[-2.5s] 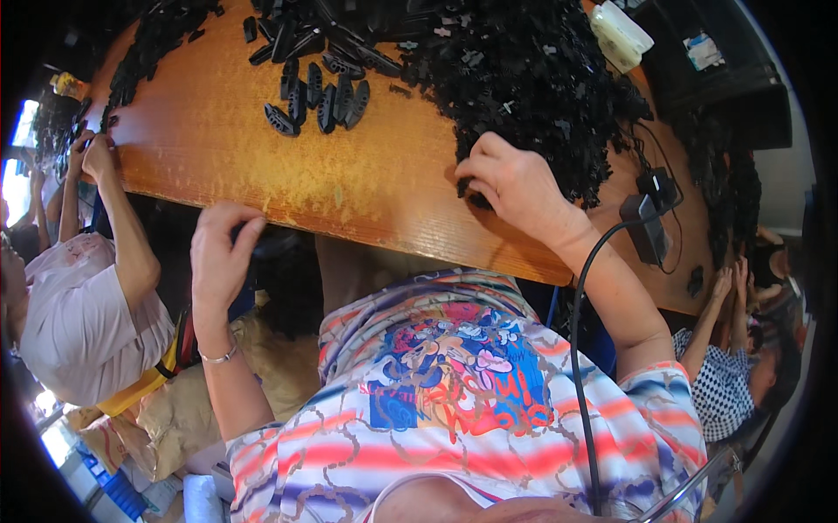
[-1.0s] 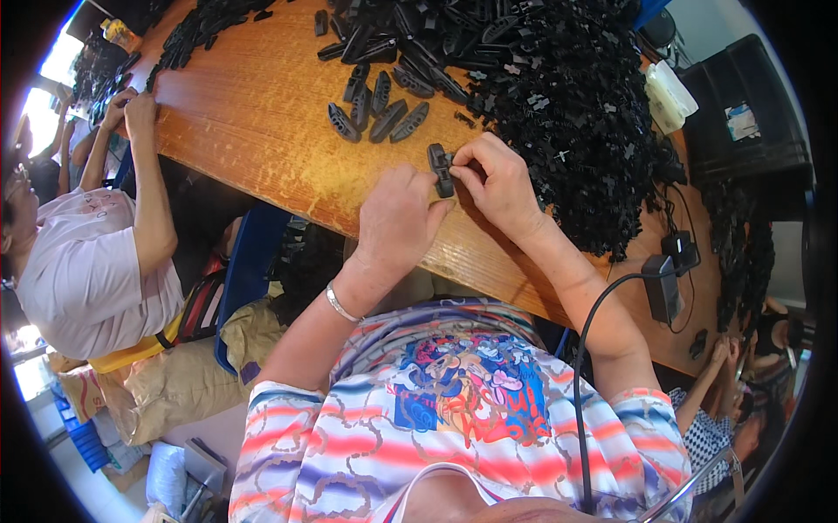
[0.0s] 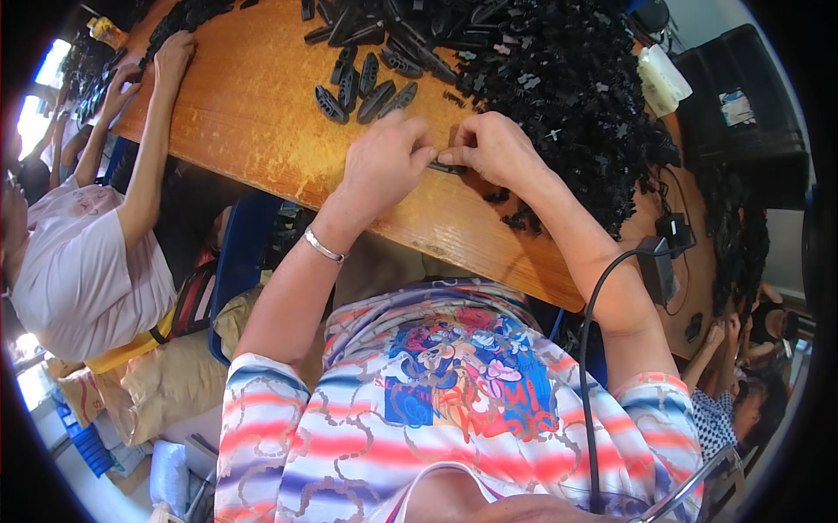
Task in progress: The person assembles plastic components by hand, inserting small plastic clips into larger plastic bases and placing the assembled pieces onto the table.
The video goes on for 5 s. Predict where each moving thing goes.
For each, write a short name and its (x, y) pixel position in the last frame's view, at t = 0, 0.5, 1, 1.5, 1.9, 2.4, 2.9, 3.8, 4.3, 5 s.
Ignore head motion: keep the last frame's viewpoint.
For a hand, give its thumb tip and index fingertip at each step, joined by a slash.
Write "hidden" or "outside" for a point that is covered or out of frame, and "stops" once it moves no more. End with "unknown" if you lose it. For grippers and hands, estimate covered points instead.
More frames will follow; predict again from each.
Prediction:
black oval plastic base: (398, 101) (398, 101) (412, 127) (405, 132) (419, 142) (416, 140) (431, 159) hidden hidden hidden
black oval plastic base: (376, 102) (376, 102) (376, 102) (376, 102) (376, 102) (376, 102) (376, 102) (390, 118) (404, 155) (400, 189)
small black plastic clip: (453, 98) (453, 103) (440, 128) (418, 123) (424, 131) hidden hidden hidden hidden hidden
small black plastic clip: hidden hidden hidden hidden hidden hidden hidden (443, 171) (423, 157) (428, 178)
left hand: (427, 156)/(420, 151) (366, 148)/(358, 129) (404, 136)/(400, 124) (402, 146)/(395, 132) (426, 175)/(415, 158) (409, 147)/(413, 128) (418, 143)/(403, 142) (386, 126)/(379, 116) (396, 170)/(389, 167) (389, 179)/(419, 165)
right hand: (439, 165)/(457, 160) (461, 116)/(464, 108) (449, 138)/(453, 131) (435, 139)/(439, 135) (439, 141)/(443, 135) (432, 149)/(437, 141) (430, 154)/(446, 149) (440, 186)/(450, 175) (418, 171)/(443, 161) (432, 186)/(445, 178)

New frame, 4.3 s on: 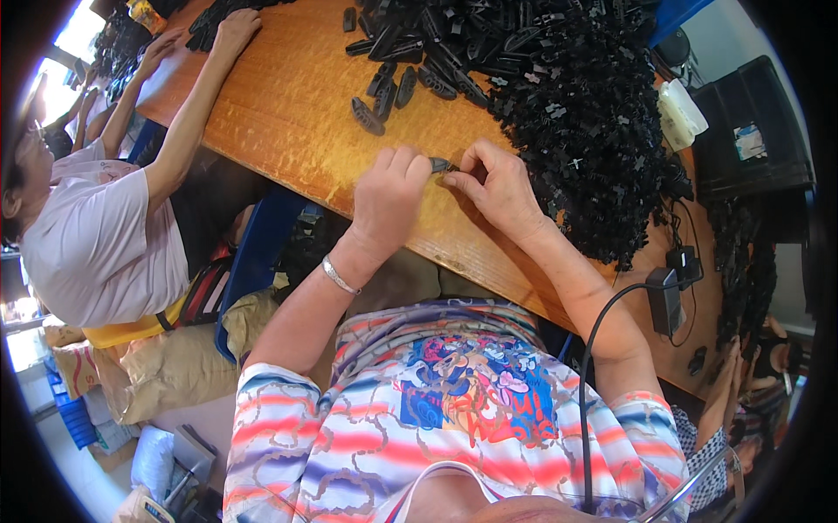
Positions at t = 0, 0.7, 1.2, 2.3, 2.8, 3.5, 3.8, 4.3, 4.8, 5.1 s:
black oval plastic base: (435, 165) (428, 197) (430, 196) (346, 216) hidden hidden hidden hidden hidden hidden
black oval plastic base: (367, 116) (367, 116) (367, 116) (367, 116) (370, 117) (415, 151) (408, 151) (407, 151) (409, 156) (416, 163)
small black plastic clip: (452, 169) (454, 190) (440, 190) hidden hidden hidden hidden hidden hidden hidden
small black plastic clip: hidden hidden hidden hidden (483, 193) (450, 167) (451, 170) (429, 148) (440, 144) (421, 153)
left hand: (424, 178)/(418, 175) (417, 186)/(447, 176) (418, 203)/(425, 184) (327, 209)/(325, 208) (351, 137)/(356, 113) (406, 156)/(402, 141) (399, 157)/(393, 139) (399, 162)/(394, 148) (412, 186)/(408, 156) (405, 159)/(412, 140)
right hand: (446, 182)/(471, 174) (457, 198)/(472, 190) (450, 199)/(455, 194) (485, 211)/(487, 206) (497, 198)/(489, 187) (463, 178)/(472, 164) (466, 170)/(480, 160) (435, 158)/(444, 148) (444, 159)/(451, 152) (425, 166)/(432, 159)

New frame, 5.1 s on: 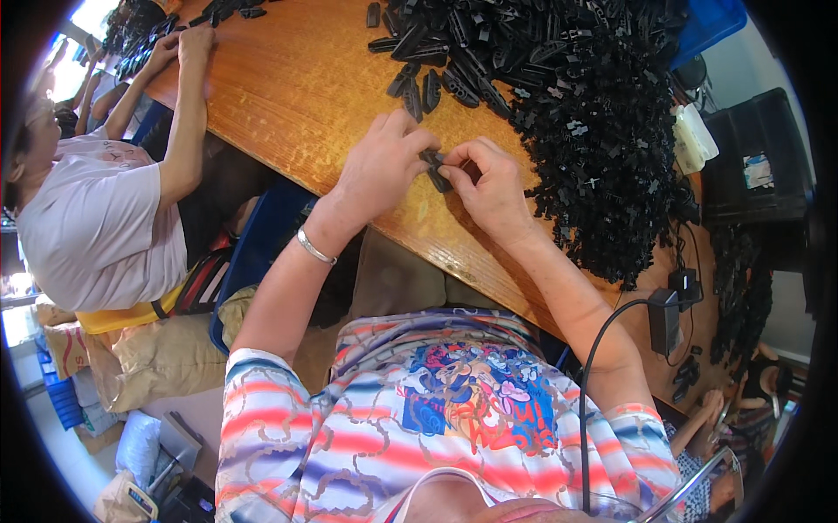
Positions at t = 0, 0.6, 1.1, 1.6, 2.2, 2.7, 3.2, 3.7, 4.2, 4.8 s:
black oval plastic base: (436, 170) (428, 164) (444, 188) (436, 196) stops
black oval plastic base: (412, 99) (412, 99) (412, 99) (425, 104) (438, 143) (433, 142) (457, 152) (457, 154) (471, 170) (413, 199)
small black plastic clip: hidden hidden hidden (460, 158) (462, 147) (453, 144) (470, 144) hidden hidden hidden
left hand: (424, 165)/(432, 146) (430, 171)/(426, 156) (427, 168)/(418, 165) (411, 111)/(431, 98) (424, 146)/(423, 129) (416, 150)/(414, 135) (445, 146)/(452, 131) (441, 160)/(445, 143) (451, 151)/(440, 148) (412, 112)/(422, 95)
right hand: (444, 173)/(451, 167) (443, 176)/(448, 169) (445, 185)/(461, 180) (471, 160)/(467, 151) (468, 160)/(477, 152) (462, 159)/(469, 152) (473, 159)/(482, 152) (471, 162)/(475, 154) (460, 168)/(475, 161) (531, 164)/(532, 158)

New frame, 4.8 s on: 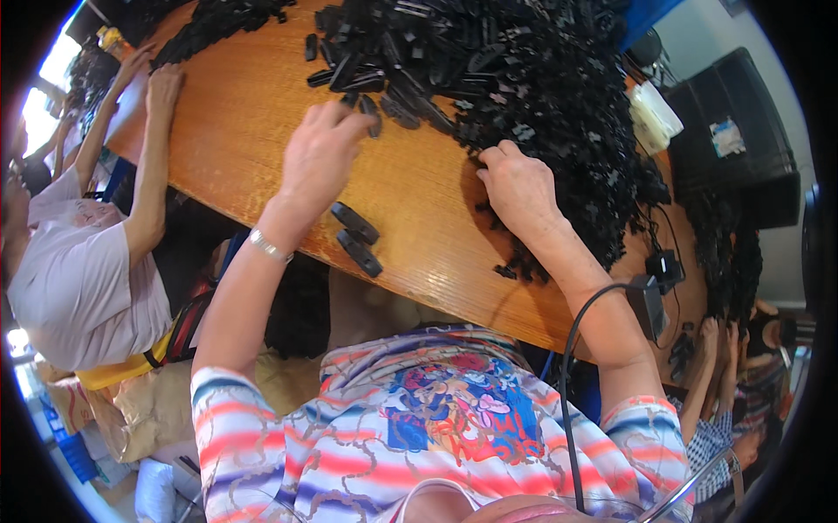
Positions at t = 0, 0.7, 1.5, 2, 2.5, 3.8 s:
black oval plastic base: (371, 116) (373, 179) (378, 192) (372, 190) (384, 189) (400, 217)
small black plastic clip: hidden (426, 195) (403, 191) (388, 187) (401, 183) hidden
left hand: (355, 144)/(362, 126) (378, 184)/(372, 169) (368, 198)/(363, 178) (371, 197)/(367, 179) (378, 181)/(383, 162) (380, 195)/(373, 191)
right hand: (483, 176)/(483, 169) (439, 202)/(437, 189) (412, 203)/(418, 192) (398, 193)/(401, 183) (410, 194)/(415, 185) (415, 199)/(429, 196)

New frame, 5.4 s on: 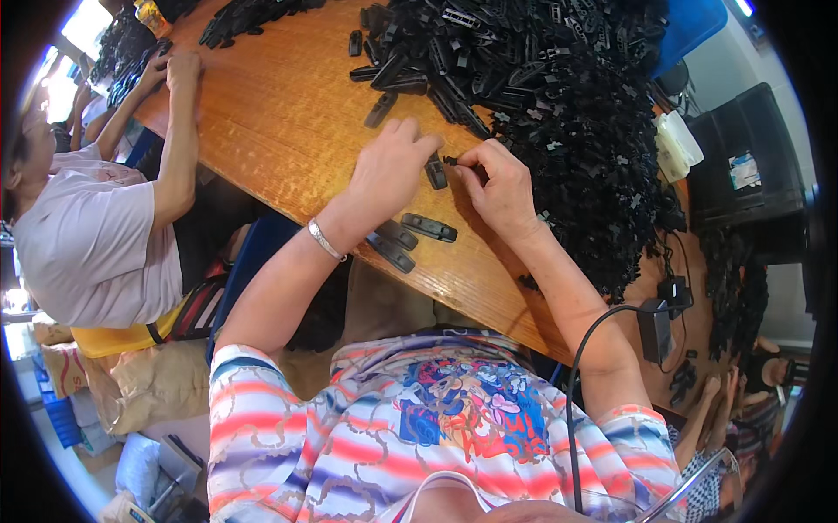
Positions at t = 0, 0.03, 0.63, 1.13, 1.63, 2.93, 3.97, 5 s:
black oval plastic base: (435, 170) (435, 168) (426, 164) (440, 179) (425, 197) (425, 197) (425, 197) hidden
black oval plastic base: (381, 109) (381, 109) (381, 109) (381, 109) (381, 109) (432, 154) (437, 172) hidden
small black plastic clip: hidden hidden hidden hidden (471, 164) (449, 153) hidden hidden
left hand: (425, 159)/(433, 142) (422, 156)/(432, 141) (419, 174)/(424, 157) (426, 165)/(420, 159) (390, 143)/(381, 130) (417, 160)/(417, 148) (426, 163)/(417, 161) (383, 180)/(391, 164)
right hand: (460, 168)/(467, 163) (460, 168)/(467, 164) (442, 169)/(447, 164) (437, 173)/(451, 168) (488, 166)/(482, 159) (450, 166)/(463, 157) (440, 171)/(454, 167) (498, 219)/(498, 214)

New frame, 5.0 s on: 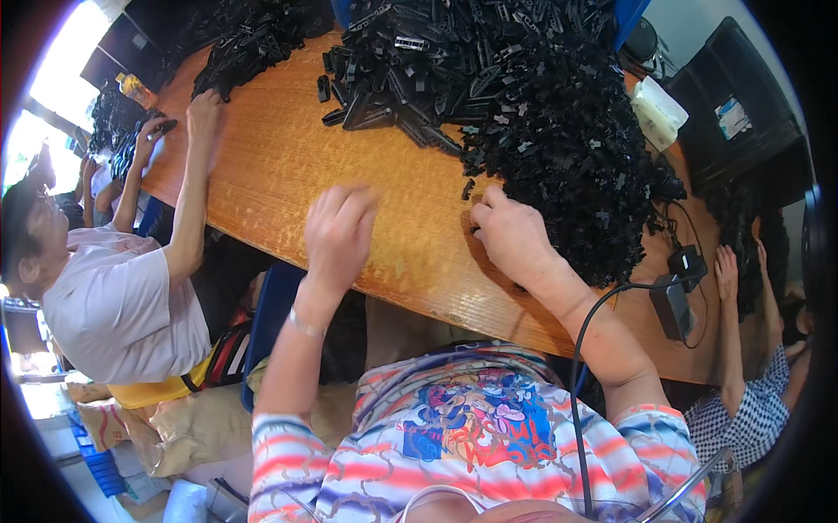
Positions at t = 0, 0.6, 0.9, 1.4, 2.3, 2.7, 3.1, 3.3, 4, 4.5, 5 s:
black oval plastic base: (441, 141) (452, 187) (430, 216) (419, 218) (422, 229) hidden hidden hidden hidden hidden hidden
black oval plastic base: (412, 131) (412, 131) (412, 131) (412, 131) (412, 131) (412, 131) (412, 131) (406, 140) (408, 209) stops
small black plastic clip: hidden (478, 225) (449, 220) (440, 215) hidden hidden hidden hidden hidden hidden hidden
small black plastic clip: hidden hidden hidden hidden hidden hidden (455, 181) (453, 183) (426, 202) stops
left hand: (367, 217)/(370, 201) (439, 197)/(443, 184) (415, 218)/(411, 204) (408, 229)/(406, 211) (407, 218)/(402, 216) (305, 263)/(304, 259) (372, 156)/(382, 137) (398, 150)/(407, 136) (401, 218)/(393, 206) (387, 217)/(384, 199) (390, 217)/(386, 200)
right hand: (486, 232)/(485, 227) (475, 232)/(482, 222) (449, 230)/(463, 221) (447, 224)/(453, 217) (422, 225)/(435, 219) (453, 204)/(456, 200) (475, 178)/(469, 174) (474, 184)/(471, 179) (433, 214)/(440, 205) stops

